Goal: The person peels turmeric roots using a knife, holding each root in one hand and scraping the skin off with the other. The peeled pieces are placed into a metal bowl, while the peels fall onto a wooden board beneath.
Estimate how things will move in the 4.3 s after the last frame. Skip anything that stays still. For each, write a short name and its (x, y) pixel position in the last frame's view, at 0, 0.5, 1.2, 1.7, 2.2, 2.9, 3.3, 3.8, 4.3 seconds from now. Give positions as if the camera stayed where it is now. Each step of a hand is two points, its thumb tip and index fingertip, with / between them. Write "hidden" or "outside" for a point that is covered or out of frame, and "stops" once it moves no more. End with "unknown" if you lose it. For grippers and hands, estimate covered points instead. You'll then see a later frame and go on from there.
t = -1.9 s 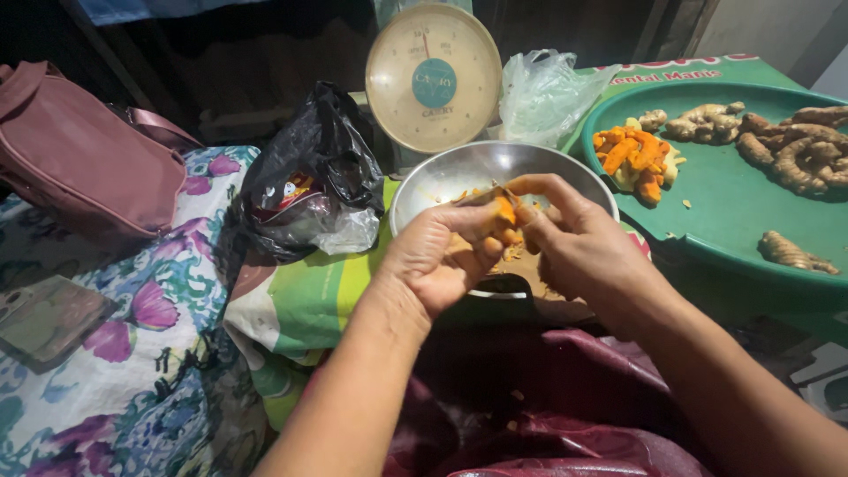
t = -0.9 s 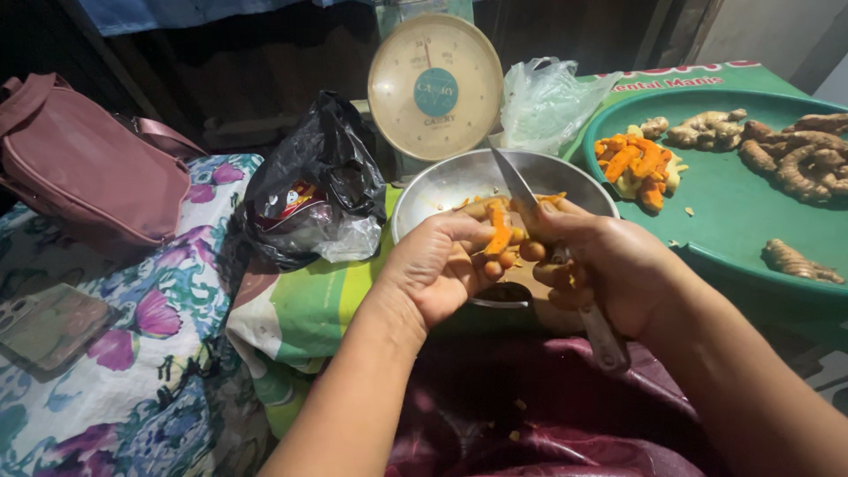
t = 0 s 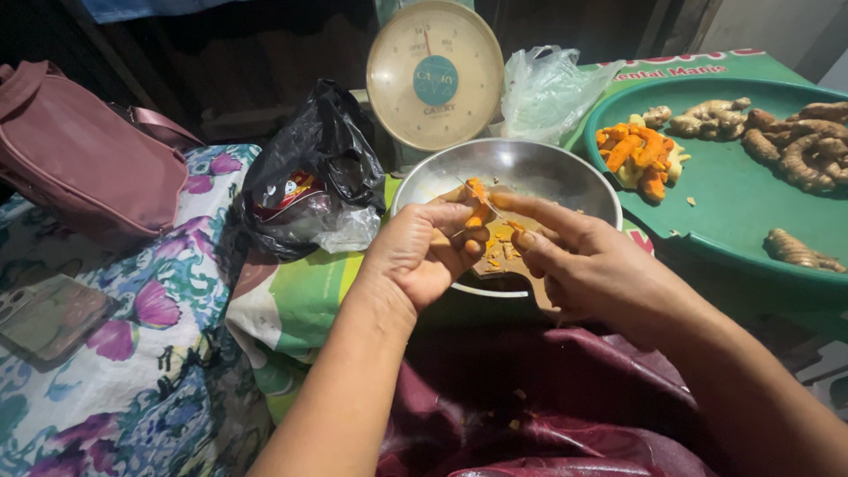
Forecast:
small kitchen knife: (517, 233) (515, 221) (561, 254) (559, 250) (507, 232) (513, 222) (560, 251) (522, 226) (522, 223)
orange peeled turmeric piece: (476, 204) (489, 214) (510, 218) (489, 204) (476, 199) (484, 199) (512, 211) (493, 206) (499, 215)
left hand: (466, 207)/(474, 193) (478, 204)/(484, 197) (499, 214)/(509, 201) (476, 200)/(482, 193) (456, 203)/(460, 199) (477, 208)/(485, 195) (498, 202)/(501, 195) (480, 204)/(488, 186) (493, 205)/(501, 196)
right hand: (518, 242)/(487, 203) (510, 230)/(499, 203) (542, 209)/(523, 187) (543, 216)/(527, 205) (500, 249)/(484, 199) (508, 227)/(497, 203) (529, 197)/(517, 238) (525, 233)/(504, 190) (520, 222)/(501, 200)

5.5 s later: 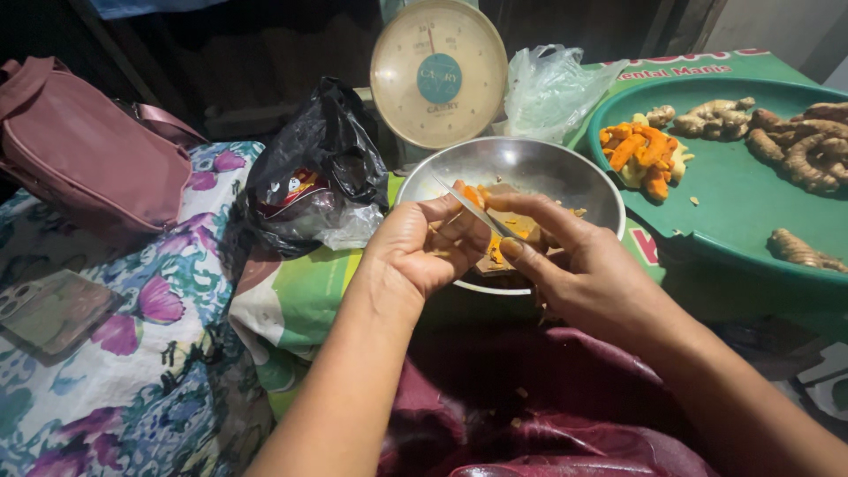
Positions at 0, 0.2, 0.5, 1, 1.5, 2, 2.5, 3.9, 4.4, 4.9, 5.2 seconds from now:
small kitchen knife: (506, 232) (504, 232) (503, 218) (513, 205) (518, 208) (523, 206) (537, 221) (507, 217) (522, 209) stops
orange peeled turmeric piece: (470, 197) (469, 198) (484, 197) (498, 207) (505, 211) (510, 216) (512, 226) (485, 202) (493, 197) (503, 197) (501, 203)
left hand: (455, 196)/(461, 192) (458, 199)/(465, 195) (477, 198)/(482, 187) (482, 195)/(485, 185) (488, 188)/(494, 183) (499, 195)/(503, 185) (504, 199)/(514, 188) (470, 199)/(480, 190) (474, 187)/(489, 176) (481, 188)/(495, 181) (480, 191)/(492, 183)
right hand: (497, 250)/(486, 202) (503, 252)/(486, 203) (504, 235)/(501, 212) (506, 209)/(501, 197) (514, 211)/(506, 200) (519, 204)/(512, 203) (526, 195)/(520, 201) (509, 234)/(489, 201) (533, 224)/(513, 183) (536, 220)/(519, 186) (526, 225)/(506, 187)

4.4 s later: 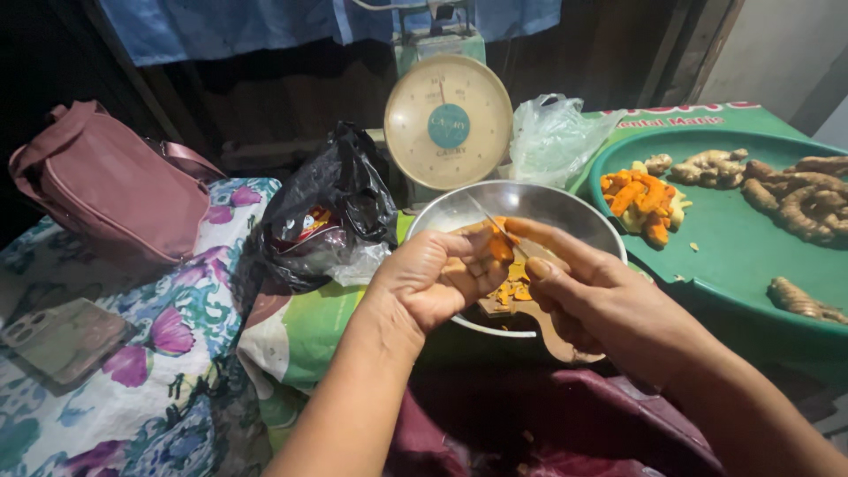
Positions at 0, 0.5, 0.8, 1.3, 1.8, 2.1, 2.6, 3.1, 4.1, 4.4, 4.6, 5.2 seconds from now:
small kitchen knife: (527, 257) (533, 254) (532, 258) (538, 265) (554, 286) (566, 293) (518, 273) (510, 265) (518, 265) (528, 270) (532, 272) (553, 298)
orange peeled turmeric piece: (500, 244) (509, 244) (507, 249) (515, 259) (515, 274) (504, 255) (481, 232) (487, 242) (503, 254) (508, 264) (508, 265) (484, 254)
left hand: (482, 234)/(496, 224) (489, 235)/(501, 228) (488, 238)/(499, 230) (498, 247)/(508, 239) (496, 259)/(507, 245) (491, 254)/(508, 242) (466, 234)/(476, 224) (473, 243)/(481, 239) (487, 247)/(496, 237) (492, 249)/(506, 238) (496, 253)/(509, 238) (472, 247)/(474, 241)
right hand: (538, 273)/(519, 232) (541, 268)/(524, 235) (531, 273)/(512, 235) (532, 258)/(522, 239) (537, 253)/(530, 253) (555, 255)/(531, 262) (522, 287)/(503, 245) (514, 284)/(498, 252) (519, 275)/(508, 238) (517, 267)/(514, 246) (519, 263)/(516, 249) (539, 262)/(523, 257)

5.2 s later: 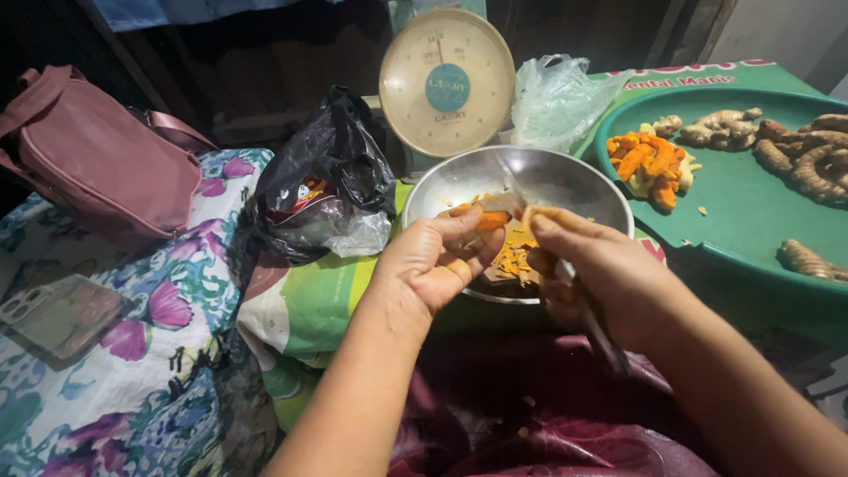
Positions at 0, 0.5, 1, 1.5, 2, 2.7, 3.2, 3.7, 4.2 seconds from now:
small kitchen knife: (559, 262) (549, 254) (546, 241) (586, 254) (565, 253) (566, 242) (572, 205) (569, 191) (562, 207)
orange peeled turmeric piece: (486, 219) (487, 218) (506, 216) (499, 217) (499, 212) (514, 207) (497, 211) (489, 180) (506, 188)
left hand: (474, 211)/(476, 206) (491, 221)/(477, 211) (493, 212)/(491, 198) (493, 219)/(491, 194) (491, 235)/(490, 204) (514, 226)/(516, 201) (492, 210)/(496, 195) (493, 195)/(492, 181) (499, 196)/(495, 193)
right hand: (545, 224)/(528, 220) (537, 221)/(520, 216) (535, 222)/(521, 213) (571, 203)/(547, 231) (555, 222)/(531, 207) (549, 203)/(536, 208) (547, 204)/(551, 201) (542, 212)/(554, 213) (512, 205)/(518, 213)

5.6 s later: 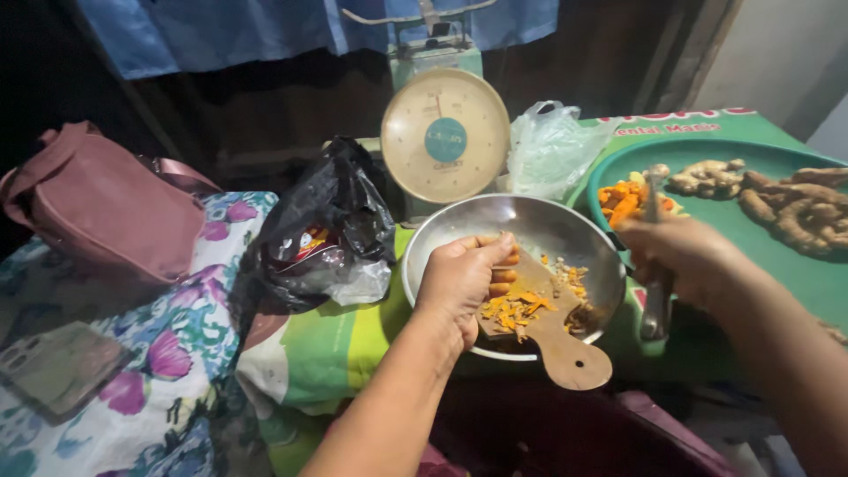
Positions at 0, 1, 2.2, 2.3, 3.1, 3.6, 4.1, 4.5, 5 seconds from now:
small kitchen knife: (656, 252) (696, 235) (629, 247) (575, 261) (534, 271) (551, 257) (591, 273) (544, 242) (573, 274)
brown knobbly turmeric root: (835, 334) hidden (568, 238) (526, 238) (481, 241) (513, 226) (548, 254) (497, 232) (490, 279)
short brown turmeric piece: hidden hidden hidden hidden hidden (473, 242) (452, 262) (432, 252) (432, 252)
left hand: (511, 241)/(513, 248) (565, 270)/(569, 277) (524, 232)/(531, 257) (517, 221)/(532, 250) (438, 195)/(458, 212) (468, 221)/(490, 242) (502, 262)/(483, 274) (481, 232)/(517, 231) (487, 270)/(501, 269)
right hand: (627, 233)/(636, 243) (674, 241)/(669, 243) (583, 236)/(571, 248) (532, 247)/(526, 258) (489, 244)/(482, 257) (504, 243)/(501, 246) (550, 232)/(544, 258) (514, 221)/(496, 228) (540, 279)/(536, 252)

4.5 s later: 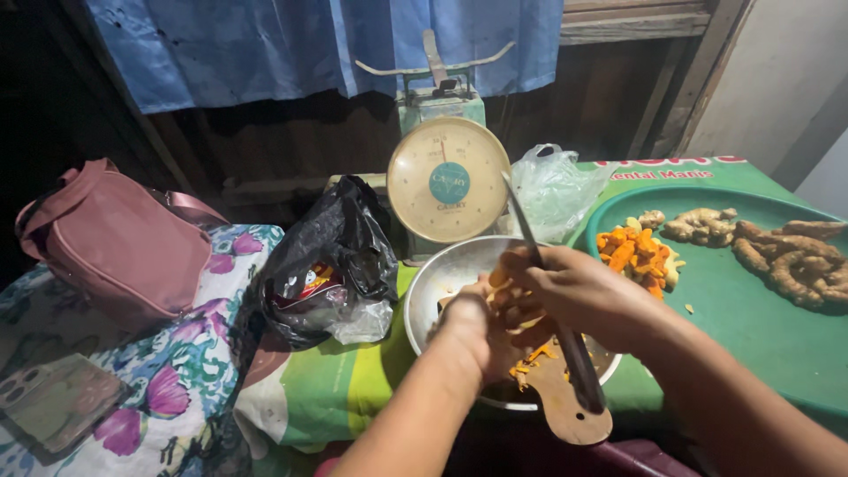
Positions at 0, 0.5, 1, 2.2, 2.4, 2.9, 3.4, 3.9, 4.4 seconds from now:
small kitchen knife: (550, 291) (579, 322) (583, 334) (547, 316) (544, 314) (559, 333) (565, 338) (548, 319) (560, 330)
brown knobbly turmeric root: (504, 281) (495, 324) (491, 302) (501, 291) (502, 292) (509, 293) (519, 299) (498, 289) (512, 295)
left hand: (487, 276)/(522, 276) (492, 313)/(506, 312) (493, 295)/(494, 293) (503, 287)/(501, 278) (505, 287)/(503, 278) (507, 295)/(504, 275) (516, 298)/(517, 284) (499, 292)/(495, 281) (515, 297)/(515, 284)
right hand: (520, 270)/(503, 274) (546, 327)/(542, 298) (569, 297)/(548, 306) (548, 330)/(532, 292) (548, 335)/(534, 296) (550, 321)/(533, 295) (551, 308)/(535, 302) (545, 331)/(531, 296) (551, 317)/(533, 297)

